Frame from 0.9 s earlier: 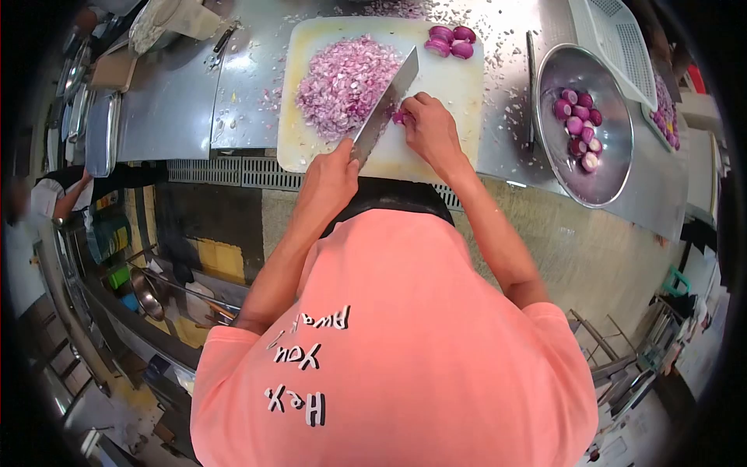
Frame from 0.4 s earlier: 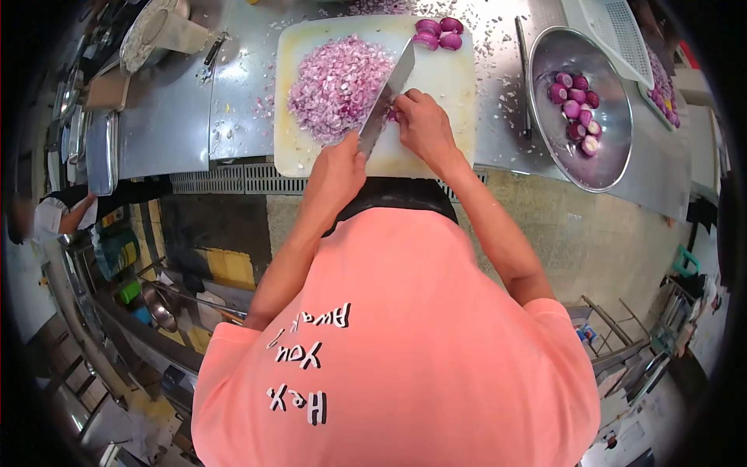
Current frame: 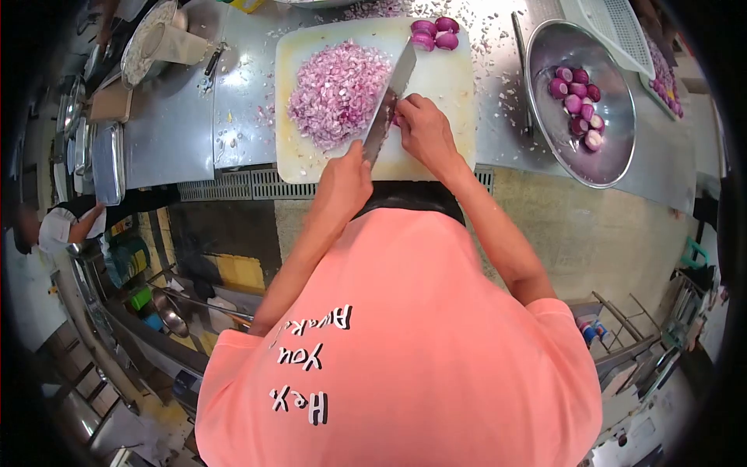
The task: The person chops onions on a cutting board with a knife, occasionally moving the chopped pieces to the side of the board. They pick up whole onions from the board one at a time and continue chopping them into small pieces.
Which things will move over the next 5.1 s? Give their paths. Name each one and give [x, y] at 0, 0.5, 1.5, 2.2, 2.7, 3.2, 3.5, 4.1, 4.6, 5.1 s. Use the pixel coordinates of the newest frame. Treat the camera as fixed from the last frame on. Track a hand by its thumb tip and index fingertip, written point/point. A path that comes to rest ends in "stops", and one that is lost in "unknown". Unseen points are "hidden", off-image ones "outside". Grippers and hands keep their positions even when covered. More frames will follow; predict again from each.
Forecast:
large kitchen knife: [389, 103] [395, 99] [405, 100] [398, 103] [412, 102] [409, 96] [400, 98] [430, 147] [389, 143] [378, 96]
peeled red onion half: [398, 119] [400, 119] [403, 122] [406, 125] [409, 124] [413, 125] [415, 125] hidden hidden hidden
peeled red onion half: [423, 41] [423, 41] [423, 41] [423, 41] [423, 41] [423, 41] [423, 41] [423, 41] [416, 41] [398, 113]
left hand: [366, 158]/[359, 153] [372, 154]/[366, 146] [377, 149]/[372, 141] [370, 153]/[366, 146] [385, 150]/[382, 143] [377, 151]/[374, 141] [367, 149]/[365, 140] [377, 182]/[380, 170] [347, 183]/[342, 178] [350, 149]/[346, 139]
right hand: [404, 114]/[400, 110] [406, 113]/[404, 109] [416, 119]/[410, 114] [418, 125]/[412, 123] [417, 128]/[412, 124] [420, 126]/[417, 125] [423, 127]/[419, 123] [486, 64]/[476, 53] [422, 36]/[416, 31] [407, 112]/[398, 106]

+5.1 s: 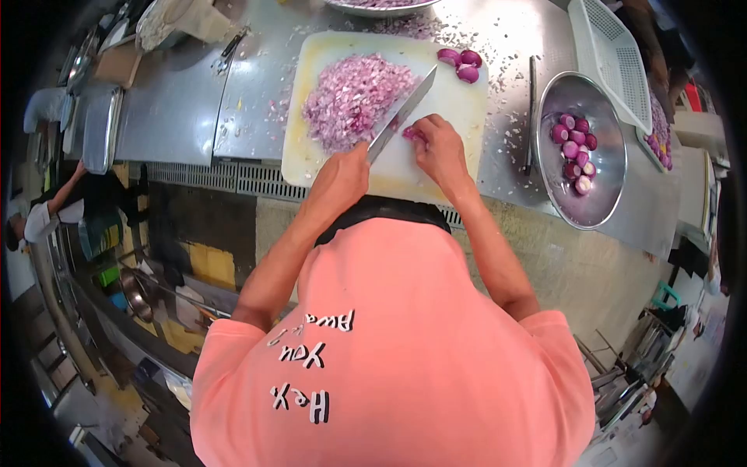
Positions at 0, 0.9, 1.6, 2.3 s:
large kitchen knife: [399, 116] [420, 116] [427, 118] [426, 112]
left hand: [363, 162]/[360, 151] [383, 165]/[377, 155] [392, 165]/[387, 158] [389, 157]/[388, 147]

